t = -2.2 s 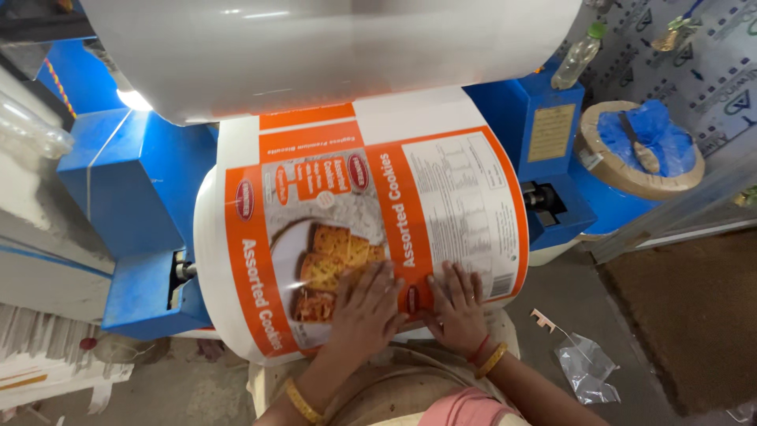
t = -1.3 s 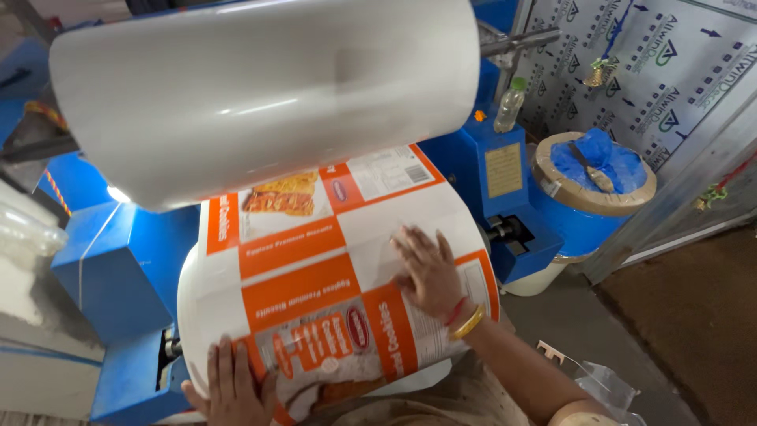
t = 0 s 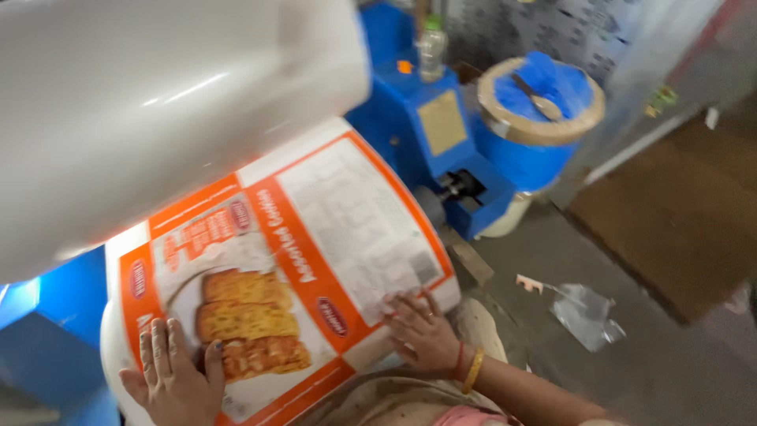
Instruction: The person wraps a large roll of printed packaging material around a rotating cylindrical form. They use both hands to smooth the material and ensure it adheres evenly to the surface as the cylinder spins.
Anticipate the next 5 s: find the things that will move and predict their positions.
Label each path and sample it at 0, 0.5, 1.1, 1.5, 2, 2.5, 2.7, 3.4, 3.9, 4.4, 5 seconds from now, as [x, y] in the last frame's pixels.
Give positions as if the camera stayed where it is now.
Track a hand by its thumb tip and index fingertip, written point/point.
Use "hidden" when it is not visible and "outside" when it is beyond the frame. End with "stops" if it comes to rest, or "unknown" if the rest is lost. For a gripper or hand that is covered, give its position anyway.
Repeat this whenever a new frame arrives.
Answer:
roll of orange and white printed cookie packaging: [278, 290] [262, 260] [288, 275] [282, 276] [282, 273] [286, 273] [286, 273] [283, 284] [301, 261] [289, 271] [273, 282]
left hand: [215, 341]/[172, 320] [227, 389]/[180, 376] [351, 327]/[340, 291] [209, 313]/[168, 289] [220, 396]/[177, 383] [340, 341]/[327, 314] [333, 314]/[310, 275] [233, 400]/[189, 389] outside [359, 327]/[345, 289] [211, 370]/[163, 354]
right hand: [391, 337]/[380, 312] [337, 287]/[332, 243] [389, 339]/[378, 314] [383, 327]/[371, 301] [336, 292]/[332, 248] [377, 334]/[369, 305] [393, 344]/[380, 320] [317, 282]/[314, 236] [366, 320]/[364, 284] [386, 362]/[375, 335] [342, 289]/[339, 242]

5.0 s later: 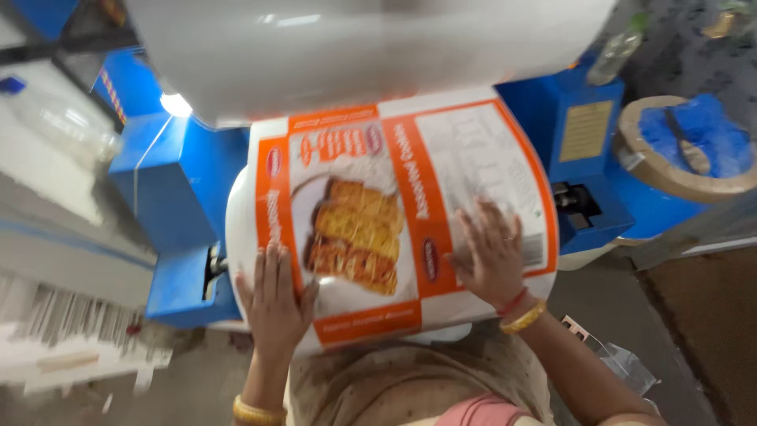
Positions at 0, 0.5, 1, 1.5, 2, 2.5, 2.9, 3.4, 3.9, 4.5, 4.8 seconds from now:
roll of orange and white printed cookie packaging: [390, 227] [373, 213] [419, 197] [386, 209] [401, 236] [389, 243] [390, 242] [391, 241] [393, 239] [395, 245] [390, 235]
left hand: [314, 280]/[283, 251] [332, 256]/[304, 224] [428, 239]/[424, 203] [319, 222]/[305, 197] [394, 303]/[385, 272] [377, 255]/[365, 216] [290, 268]/[272, 246] [403, 276]/[400, 243] [345, 232]/[319, 196] [339, 279]/[305, 244] [413, 275]/[405, 229]
right hand: [446, 257]/[461, 214] [430, 292]/[438, 252] [448, 281]/[440, 264] [455, 263]/[460, 225] [451, 266]/[465, 223] [462, 279]/[467, 247] [453, 212]/[461, 174] [450, 258]/[458, 218] [462, 272]/[466, 236] [446, 262]/[456, 222] [456, 272]/[461, 233]

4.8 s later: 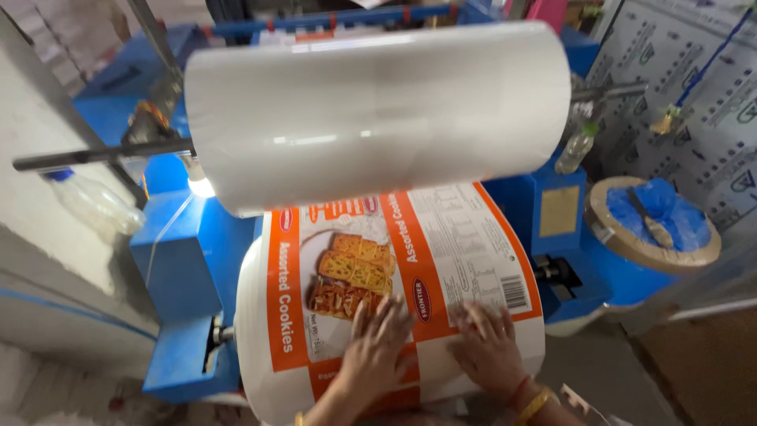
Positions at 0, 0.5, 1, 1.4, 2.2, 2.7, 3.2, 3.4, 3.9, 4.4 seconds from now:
left hand: [410, 350]/[402, 304] [297, 321]/[274, 291] [386, 342]/[377, 308] [407, 306]/[394, 265] [325, 368]/[301, 333] [415, 350]/[416, 305] [310, 332]/[292, 300] [314, 355]/[294, 325] [395, 359]/[388, 320] [335, 322]/[312, 288]
right hand: [450, 347]/[453, 309] [454, 338]/[457, 298] [434, 326]/[442, 288] [454, 370]/[452, 339] [434, 320]/[440, 279] [444, 376]/[451, 340] [454, 329]/[461, 294] [435, 320]/[441, 284] [419, 379]/[414, 348] [465, 317]/[474, 282]

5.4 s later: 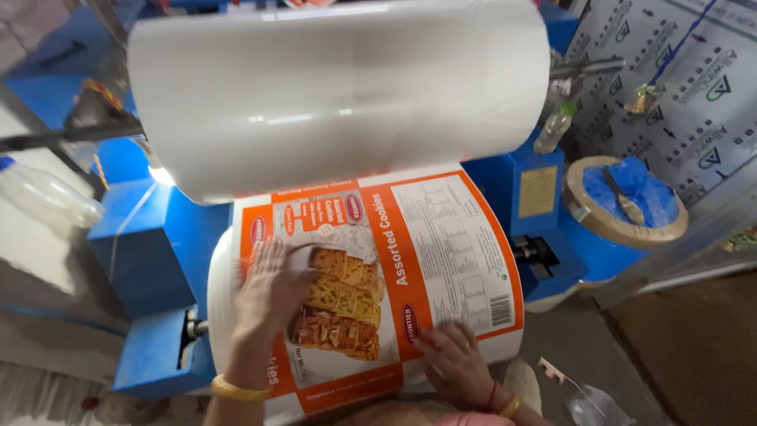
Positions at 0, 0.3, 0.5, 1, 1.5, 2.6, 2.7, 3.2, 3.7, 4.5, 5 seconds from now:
left hand: [313, 270]/[284, 237] [280, 334]/[255, 299] [288, 352]/[264, 323] [379, 331]/[355, 286] [307, 293]/[275, 262] [402, 304]/[382, 253] [373, 287]/[349, 244] [282, 336]/[247, 304] [317, 334]/[291, 307] [308, 317]/[271, 284] [319, 371]/[290, 338]
right hand: [428, 363]/[420, 339] [424, 287]/[427, 249] [402, 257]/[408, 221] [411, 315]/[418, 275] [449, 343]/[454, 308] [428, 353]/[425, 321] [434, 359]/[429, 331] [421, 276]/[422, 240] [419, 289]/[425, 251] [454, 345]/[460, 308] [412, 322]/[420, 281]

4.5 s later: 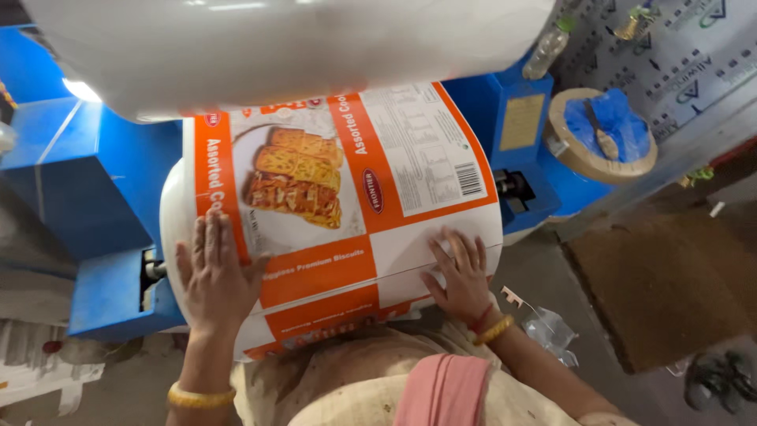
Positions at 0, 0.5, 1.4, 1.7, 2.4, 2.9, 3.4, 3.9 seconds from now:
left hand: [272, 251]/[226, 216] [287, 305]/[253, 273] [242, 228]/[204, 193] [259, 283]/[216, 253] [385, 278]/[369, 234] [262, 199]/[223, 164] [246, 293]/[201, 263] [331, 292]/[309, 258]
right hand: [425, 275]/[433, 240] [384, 253]/[393, 212] [413, 295]/[411, 263] [390, 212]/[391, 173] [390, 256]/[402, 215] [413, 303]/[415, 270] [381, 197]/[384, 157] [385, 247]/[395, 202]

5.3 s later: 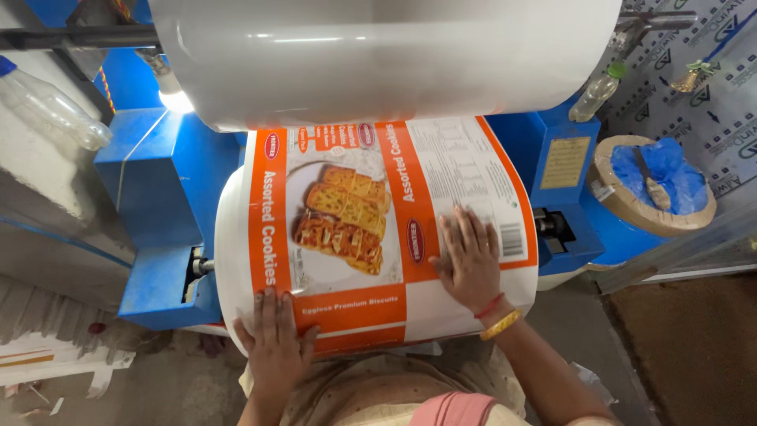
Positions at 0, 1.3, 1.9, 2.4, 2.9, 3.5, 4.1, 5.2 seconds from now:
left hand: [318, 324]/[287, 294] [301, 289]/[267, 255] [372, 298]/[349, 255] [370, 251]/[342, 204] [308, 300]/[272, 264] [350, 306]/[335, 273] [382, 230]/[360, 187] [411, 292]/[399, 247]
right hand: [432, 255]/[444, 217] [423, 233]/[435, 191] [425, 276]/[448, 232] [434, 333]/[450, 294] [440, 259]/[446, 217] [440, 296]/[451, 261] [447, 347]/[449, 319] [443, 299]/[458, 266]

